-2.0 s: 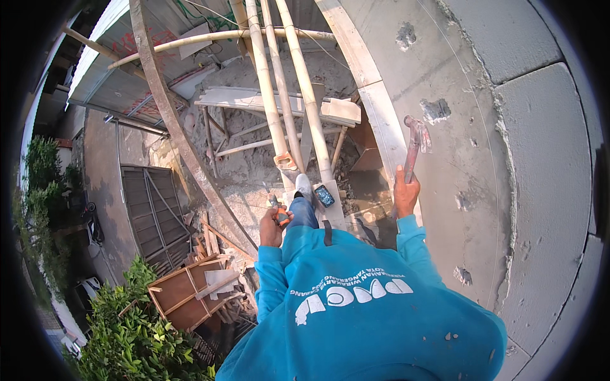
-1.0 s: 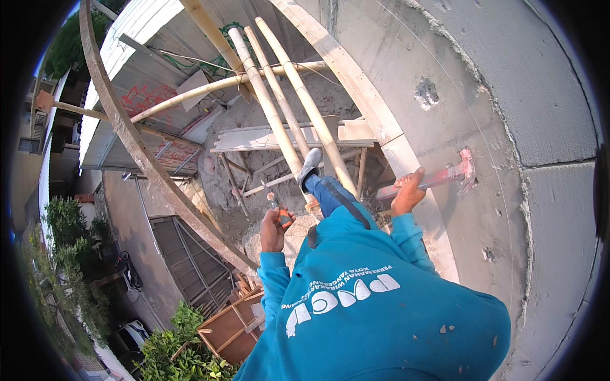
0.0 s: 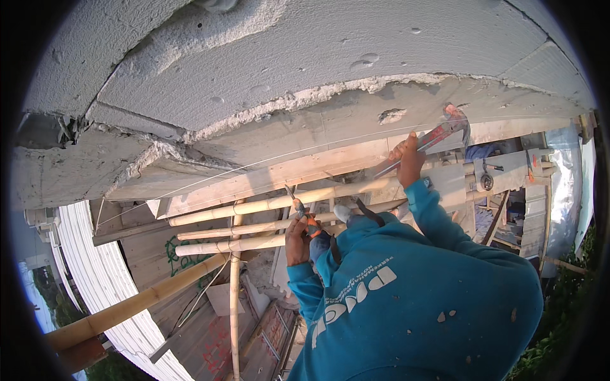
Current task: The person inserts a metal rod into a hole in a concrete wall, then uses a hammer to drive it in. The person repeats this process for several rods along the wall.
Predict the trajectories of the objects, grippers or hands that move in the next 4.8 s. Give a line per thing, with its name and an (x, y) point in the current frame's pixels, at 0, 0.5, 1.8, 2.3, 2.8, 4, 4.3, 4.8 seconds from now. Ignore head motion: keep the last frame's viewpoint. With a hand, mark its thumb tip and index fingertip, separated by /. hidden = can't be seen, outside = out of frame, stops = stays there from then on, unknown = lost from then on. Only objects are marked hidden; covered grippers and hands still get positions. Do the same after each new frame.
red and gray claw hammer: (431, 139) (415, 177) (484, 227) (435, 192) (475, 258) (443, 191) (524, 315) (520, 298)
orange and gray handled screwdriver: (304, 214) (311, 179) (414, 136) (422, 126) (425, 129) (424, 125) stops
left hand: (303, 219)/(308, 212) (306, 183)/(318, 179) (410, 125)/(418, 131) (420, 120)/(426, 124) (419, 122)/(426, 125) (421, 119)/(428, 121) (416, 118)/(423, 120) (414, 117)/(421, 120)
right hand: (414, 132)/(407, 147) (400, 178)/(392, 185) (467, 229)/(468, 218) (427, 202)/(418, 208) (458, 232)/(447, 232) (444, 205)/(428, 215) (527, 283)/(508, 279) (513, 279)/(493, 278)

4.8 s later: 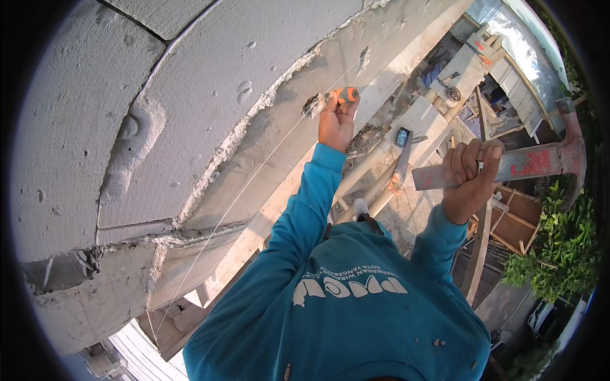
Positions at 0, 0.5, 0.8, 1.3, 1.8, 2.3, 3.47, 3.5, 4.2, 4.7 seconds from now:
red and gray claw hammer: (519, 164) (480, 145) (392, 138) (411, 165) (402, 179) (407, 190) (478, 216) (478, 216) (383, 167) (389, 149)
orange and gray handled screwdriver: (340, 96) (341, 95) (342, 94) (322, 172) (325, 142) (339, 127) (351, 113) (351, 113) (339, 104) (347, 99)
left hand: (331, 94)/(339, 92) (330, 93)/(339, 89) (329, 89)/(338, 89) (323, 162)/(329, 164) (319, 136)/(329, 136) (332, 117)/(340, 122) (346, 105)/(355, 110) (346, 105)/(355, 110) (328, 92)/(340, 98) (335, 89)/(345, 92)
right hand: (497, 152)/(479, 167) (454, 139)/(443, 158) (374, 157)/(382, 173) (394, 176)/(398, 190) (383, 191)/(385, 204) (388, 198)/(389, 212) (458, 204)/(441, 192) (457, 204)/(441, 192) (359, 168)/(357, 170) (365, 159)/(364, 169)

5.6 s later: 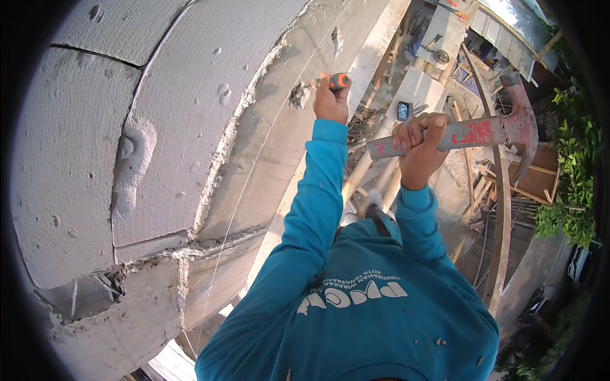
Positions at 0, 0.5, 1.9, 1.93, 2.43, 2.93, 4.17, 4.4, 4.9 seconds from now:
red and gray claw hammer: (467, 133) (430, 141) (459, 156) (430, 142) (451, 148) (432, 136) (382, 160) (411, 147) (391, 143)
orange and gray handled screwdriver: (332, 82) (333, 102) (337, 93) (338, 92) (336, 93) (332, 94) (326, 95) (323, 99) (326, 91)
left hand: (323, 78)/(333, 79) (328, 94)/(337, 98) (326, 82)/(335, 87) (327, 81)/(336, 86) (325, 82)/(332, 86) (322, 86)/(328, 91) (310, 89)/(325, 88) (307, 90)/(320, 90) (308, 83)/(320, 83)
right hand: (437, 116)/(422, 125) (403, 141)/(396, 151) (429, 131)/(415, 142) (407, 131)/(395, 144) (432, 130)/(418, 139) (408, 125)/(402, 136) (371, 173)/(367, 176) (387, 162)/(381, 178) (370, 156)/(373, 173)

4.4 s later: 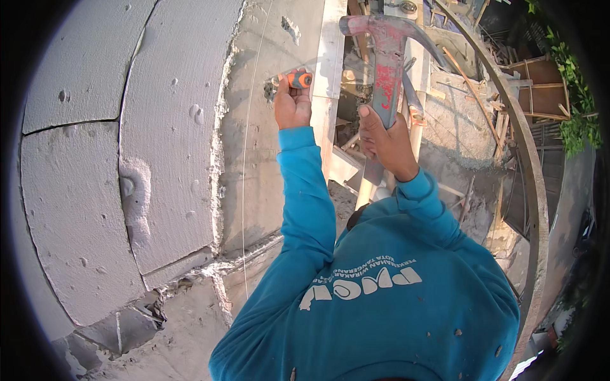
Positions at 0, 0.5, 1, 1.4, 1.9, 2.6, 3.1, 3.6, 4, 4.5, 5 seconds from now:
red and gray claw hammer: (385, 86) (366, 90) (360, 89) (342, 101) (340, 96) (351, 79) (439, 88) (372, 85) (345, 108) (343, 109) (331, 102)
orange and gray handled screwdriver: (295, 80) (296, 72) (294, 72) (296, 68) (293, 66) (295, 75) (300, 82) (294, 78) (298, 77) (292, 71) (289, 73)
right hand: (365, 109)/(370, 128) (350, 111)/(362, 128) (344, 110)/(355, 124) (341, 114)/(350, 124) (350, 115)/(352, 126) (340, 103)/(354, 116) (405, 93)/(397, 111) (352, 110)/(363, 124) (340, 118)/(346, 130) (336, 126)/(341, 134) (340, 118)/(344, 128)

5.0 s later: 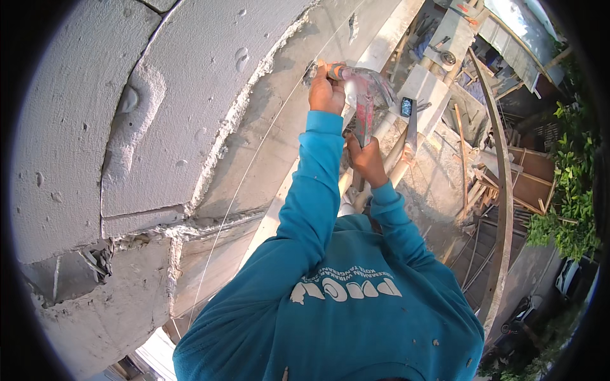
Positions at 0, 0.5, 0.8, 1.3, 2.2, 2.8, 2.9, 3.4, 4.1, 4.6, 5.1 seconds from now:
red and gray claw hammer: (364, 119) (413, 135) (480, 132) (455, 93) (392, 105) (372, 102) (380, 96) (374, 103) (452, 75) (384, 111) (437, 157)
right hand: (367, 137)/(365, 148) (381, 135)/(379, 142) (441, 122)/(432, 139) (421, 102)/(416, 120) (379, 119)/(378, 127) (368, 111)/(373, 125) (366, 113)/(376, 130) (365, 111)/(369, 123) (425, 99)/(423, 113) (370, 132)/(372, 142) (417, 167)/(419, 179)

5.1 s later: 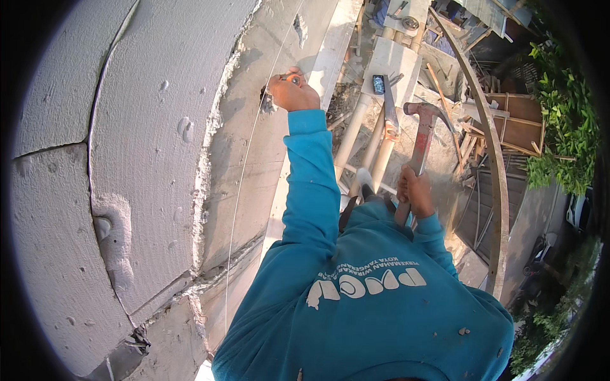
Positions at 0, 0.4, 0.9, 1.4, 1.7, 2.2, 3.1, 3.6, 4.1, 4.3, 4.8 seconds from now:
red and gray claw hammer: (420, 150) (404, 135) (398, 145) (397, 156) (398, 147) (347, 127) (552, 203) (478, 120) (382, 111) (519, 179) (396, 160)
orange and gray handled screwdriver: (291, 79) (297, 83) (310, 140) (298, 114) (295, 99) (301, 89) (294, 84) (297, 79) (294, 81) (298, 82) (341, 137)
left hand: (276, 73)/(276, 74) (287, 79)/(291, 81) (306, 131)/(314, 128) (283, 108)/(294, 105) (279, 96)/(292, 92) (283, 90)/(294, 86) (280, 87)/(288, 82) (282, 83)/(289, 78) (280, 85)/(287, 79) (280, 84)/(289, 77) (330, 125)/(336, 126)
right hand: (402, 165)/(405, 177) (391, 154)/(395, 168) (386, 162)/(389, 173) (385, 179)/(387, 190) (389, 172)/(385, 166) (343, 146)/(349, 156) (543, 170)/(490, 151) (433, 120)/(425, 146) (367, 129)/(375, 149) (431, 115)/(419, 137) (380, 172)/(387, 186)

